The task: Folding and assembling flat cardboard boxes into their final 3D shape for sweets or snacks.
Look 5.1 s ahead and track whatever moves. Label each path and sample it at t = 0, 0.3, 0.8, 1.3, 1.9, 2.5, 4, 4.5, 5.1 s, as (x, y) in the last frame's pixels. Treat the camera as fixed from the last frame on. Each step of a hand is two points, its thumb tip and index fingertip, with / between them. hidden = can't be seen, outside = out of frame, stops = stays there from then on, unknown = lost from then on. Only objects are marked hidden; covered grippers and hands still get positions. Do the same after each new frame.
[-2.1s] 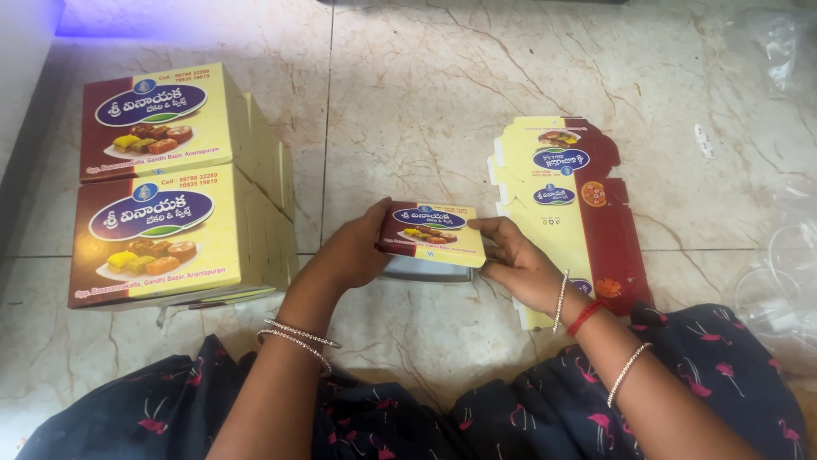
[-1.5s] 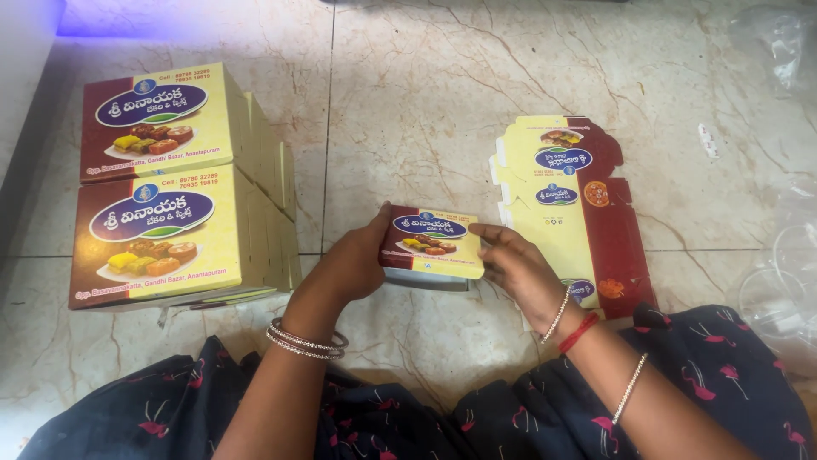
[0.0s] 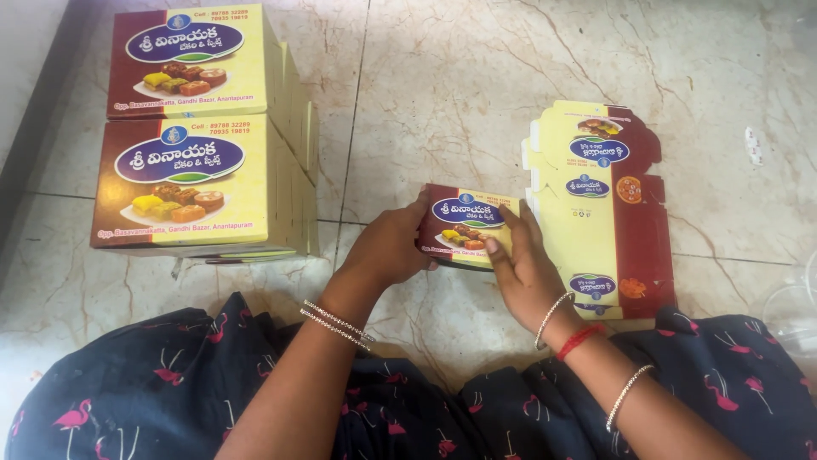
left hand: (430, 268)/(425, 186) (429, 265)/(425, 185) (435, 268)/(424, 185) (445, 262)/(421, 185) (455, 266)/(421, 197) (426, 247)/(425, 194) (439, 253)/(433, 230) (441, 265)/(435, 230) (449, 260)/(432, 221)
right hand: (492, 240)/(505, 208) (474, 268)/(490, 208) (477, 271)/(465, 224) (477, 271)/(464, 220) (484, 271)/(465, 220) (476, 270)/(467, 219) (498, 269)/(472, 230) (500, 275)/(507, 214) (494, 275)/(502, 217)

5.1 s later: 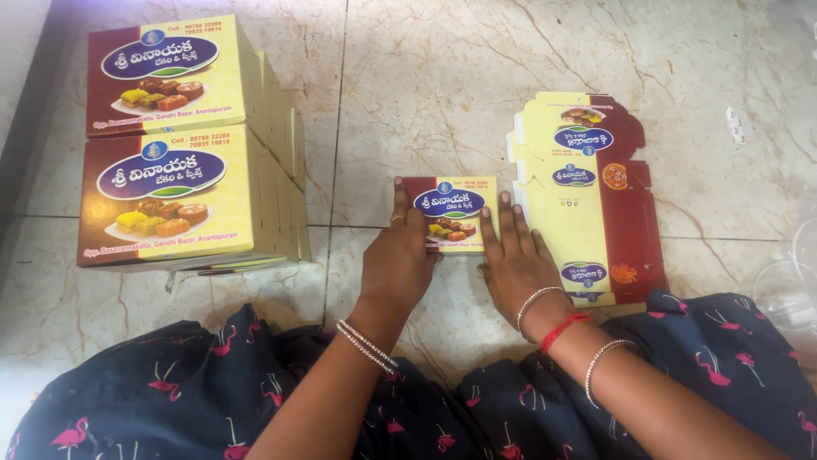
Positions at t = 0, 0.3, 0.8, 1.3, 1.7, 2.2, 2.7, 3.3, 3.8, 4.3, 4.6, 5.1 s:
assembled yellow and maroon sweet box: (447, 215) (451, 215) (458, 210) (396, 76) (249, 68) (240, 58) (223, 53) (185, 65) stops
flat die-cut cardboard box blank: (588, 195) (588, 195) (588, 195) (588, 195) (588, 195) (588, 195) (588, 195) (588, 195) (588, 195) (611, 198) (612, 200) (626, 198)
left hand: (437, 255)/(418, 217) (449, 255)/(424, 228) (442, 244)/(402, 205) (299, 98)/(282, 46) (115, 90)/(127, 67) (122, 75)/(114, 40) (108, 73)/(99, 51) (333, 155)/(303, 81) (524, 274)/(519, 253) (534, 272)/(525, 253) (546, 270)/(535, 251) (553, 279)/(538, 256)
right hand: (483, 267)/(487, 209) (467, 268)/(496, 204) (479, 247)/(508, 195) (431, 127)/(463, 44) (255, 65)/(276, 22) (233, 75)/(263, 36) (202, 72)/(239, 34) (454, 133)/(497, 97) (631, 255)/(661, 234) (631, 261)/(656, 267) (639, 266)/(661, 266) (663, 258)/(679, 247)

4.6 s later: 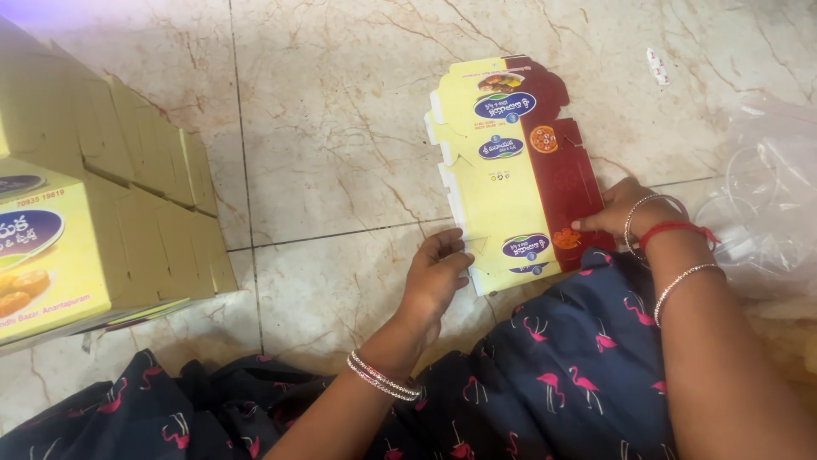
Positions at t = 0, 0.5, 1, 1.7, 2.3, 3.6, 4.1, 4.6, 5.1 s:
flat die-cut cardboard box blank: (521, 169) (524, 167) (520, 163) (444, 140) (253, 178) (329, 223) (334, 217) (333, 215) (339, 208)
left hand: (468, 255)/(460, 234) (478, 262)/(464, 238) (477, 267)/(470, 244) (385, 215)/(377, 210) (250, 228)/(254, 218) (375, 315)/(370, 299) (372, 292)/(350, 275) (364, 278)/(343, 251) (347, 269)/(336, 242)
right hand: (575, 228)/(600, 224) (598, 215)/(616, 200) (612, 195)/(622, 189) (507, 202)/(514, 167) (341, 281)/(355, 226) (407, 306)/(394, 289) (385, 291)/(400, 267) (370, 286)/(387, 254) (419, 259)/(437, 224)

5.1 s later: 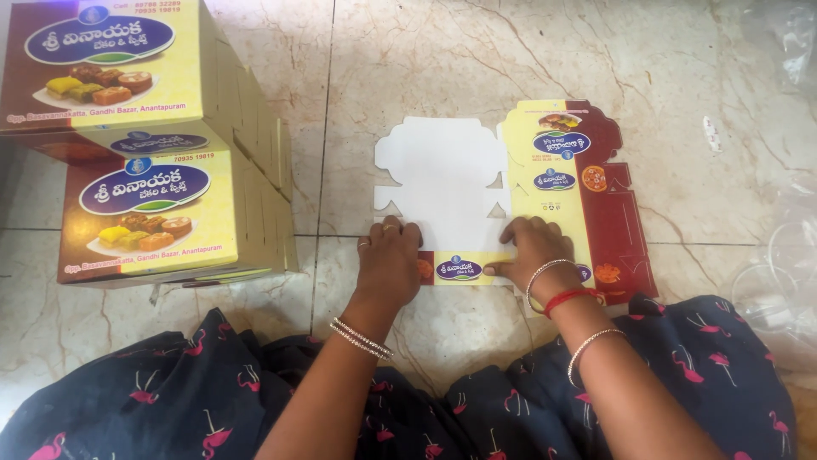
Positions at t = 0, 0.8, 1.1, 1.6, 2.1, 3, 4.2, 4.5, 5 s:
flat die-cut cardboard box blank: (442, 210) (441, 211) (438, 213) (432, 225) (443, 230) (442, 231) (443, 234) (463, 216) (457, 229)
left hand: (417, 270)/(412, 243) (425, 283)/(425, 247) (421, 301)/(415, 255) (419, 270)/(413, 255) (416, 245)/(408, 229) (428, 266)/(433, 208) (454, 264)/(432, 211) (476, 206)/(443, 166) (406, 180)/(388, 152)
right hand: (487, 271)/(508, 241) (462, 294)/(464, 250) (462, 290)/(463, 265) (468, 277)/(460, 250) (468, 241)/(459, 225) (444, 238)/(448, 177) (483, 255)/(507, 238) (492, 242)/(506, 234) (433, 307)/(438, 263)

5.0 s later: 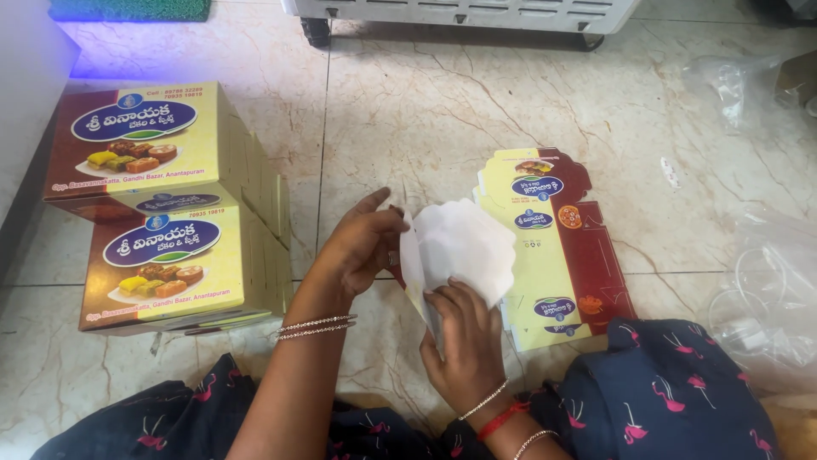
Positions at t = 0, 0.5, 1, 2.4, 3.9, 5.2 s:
flat die-cut cardboard box blank: (449, 262) (446, 251) (450, 266) (421, 260) (429, 267) (437, 265)
left hand: (401, 219)/(384, 194) (375, 236)/(372, 197) (361, 252)/(348, 212) (451, 301)/(447, 258) (496, 233)/(485, 253) (503, 293)/(518, 257)
right hand: (431, 335)/(434, 293) (415, 331)/(438, 280) (507, 273)/(561, 240) (430, 278)/(445, 242) (488, 260)/(493, 236) (529, 245)/(538, 236)

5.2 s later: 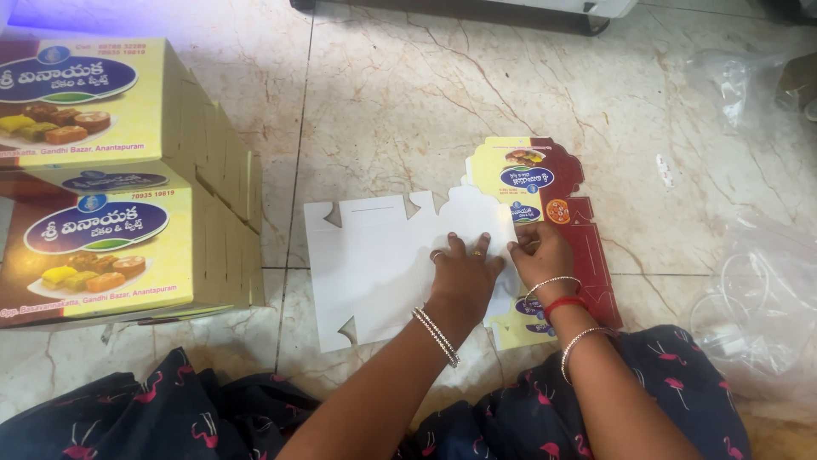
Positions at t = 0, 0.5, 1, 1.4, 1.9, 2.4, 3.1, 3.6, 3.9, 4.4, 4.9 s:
flat die-cut cardboard box blank: (411, 262) (410, 262) (405, 260) (403, 260) (401, 259) (393, 263) (408, 243) (401, 231) (398, 233) (395, 231) (395, 248)
left hand: (478, 296)/(496, 258) (486, 273)/(493, 237) (490, 248)/(496, 205) (480, 250)/(492, 201) (454, 286)/(457, 220) (418, 265)/(396, 220) (377, 281)/(332, 244) (365, 309)/(324, 275) (374, 317)/(359, 285) (380, 303)/(369, 298) (370, 329)/(363, 318)
right hand: (509, 245)/(519, 236) (510, 251)/(505, 233) (491, 258)/(499, 229) (488, 282)/(500, 269) (489, 285)/(523, 260) (479, 263)/(508, 235) (447, 315)/(486, 270) (441, 313)/(471, 283) (443, 311)/(453, 289) (422, 333)/(421, 326) (429, 328)/(433, 320)

